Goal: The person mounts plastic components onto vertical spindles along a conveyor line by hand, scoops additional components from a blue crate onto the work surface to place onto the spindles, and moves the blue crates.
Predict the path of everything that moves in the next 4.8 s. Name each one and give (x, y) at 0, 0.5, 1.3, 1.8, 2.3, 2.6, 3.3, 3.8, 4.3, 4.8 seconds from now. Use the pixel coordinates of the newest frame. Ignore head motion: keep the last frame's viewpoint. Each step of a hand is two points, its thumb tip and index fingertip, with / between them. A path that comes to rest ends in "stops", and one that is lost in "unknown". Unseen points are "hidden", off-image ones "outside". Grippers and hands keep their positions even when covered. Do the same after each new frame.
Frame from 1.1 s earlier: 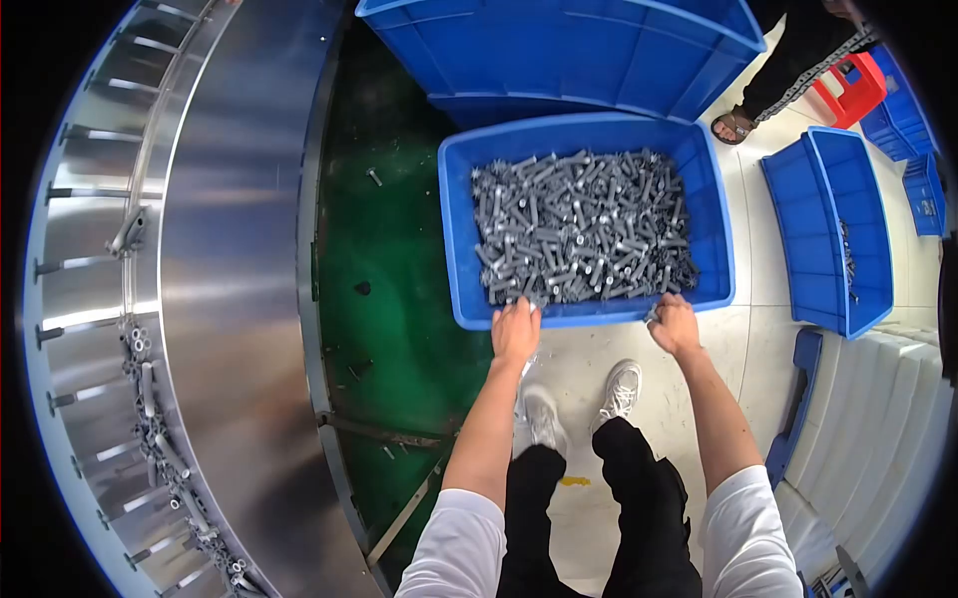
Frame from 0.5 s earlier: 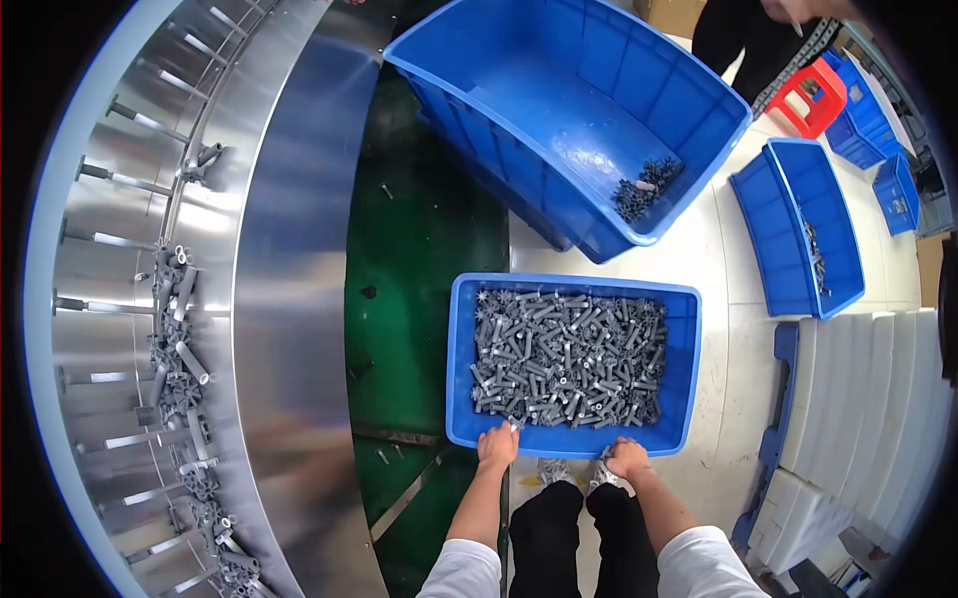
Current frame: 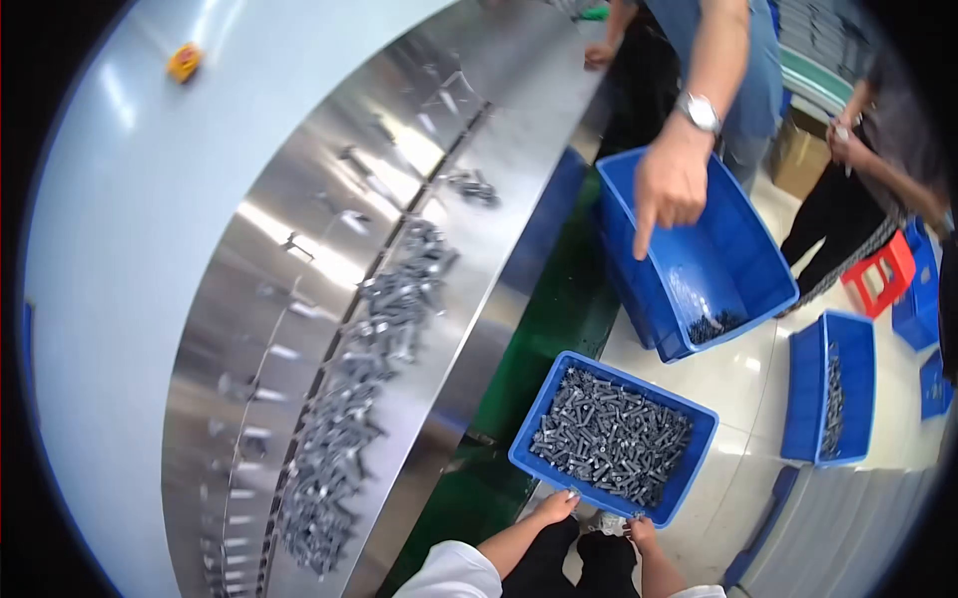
handful of gray plastic components: (570, 495) (479, 558) (404, 524) (373, 479) (404, 399) (432, 441) (491, 521) hidden hidden hidden
gray plastic component: (647, 486) (665, 501) (484, 510) (439, 388) (429, 374) hidden hidden hidden hidden hidden
left hand: (577, 497)/(568, 497) (495, 551)/(496, 559) (420, 533)/(423, 529) (391, 479)/(401, 485) (412, 401)/(408, 395) (465, 495)/(472, 490) (501, 517)/(502, 524) (553, 507)/(552, 508) (553, 515)/(551, 516) (546, 511)/(547, 515)
right hand: (628, 521)/(628, 523) (655, 510)/(658, 511) (476, 518)/(490, 515) (432, 404)/(445, 397) (430, 377)/(438, 366) (449, 410)/(452, 403) (584, 487)/(585, 497) unknown

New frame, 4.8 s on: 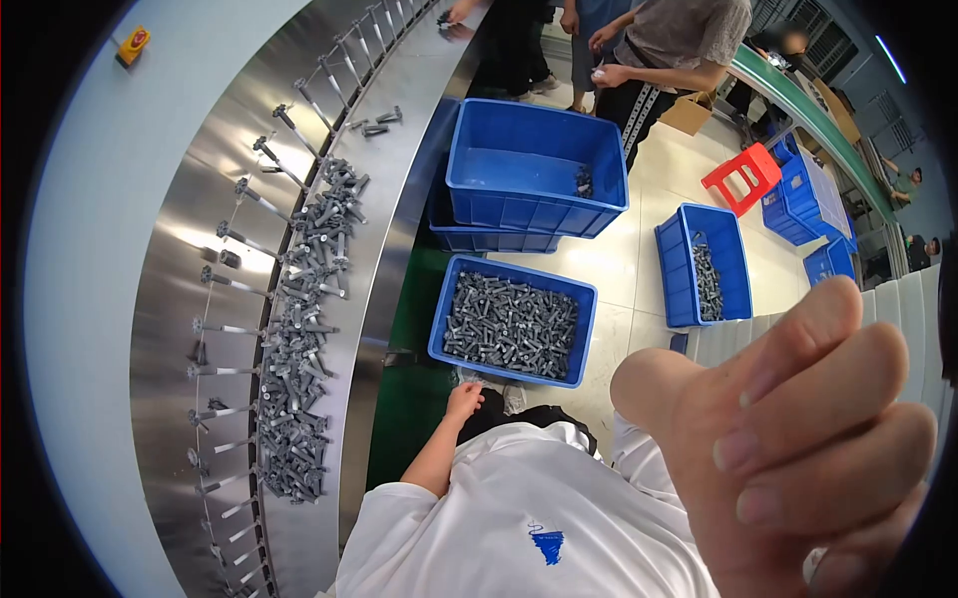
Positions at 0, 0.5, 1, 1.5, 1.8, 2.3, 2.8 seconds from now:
nearly empty large blue crate: (536, 167) (536, 167) (536, 167) (540, 158) (540, 164) (645, 184) (603, 172)
left hand: (480, 383)/(481, 389) (456, 359)/(461, 371) (431, 375)/(433, 384) (530, 199)/(522, 217) (533, 201)/(526, 204) (639, 243)/(630, 244) (597, 228)/(592, 228)
right hand: outside/(824, 498) (473, 222)/(500, 208) (573, 270)/(578, 278) (612, 200)/(621, 207) (623, 211)/(619, 206) (724, 300)/(724, 292) (691, 265)/(690, 259)

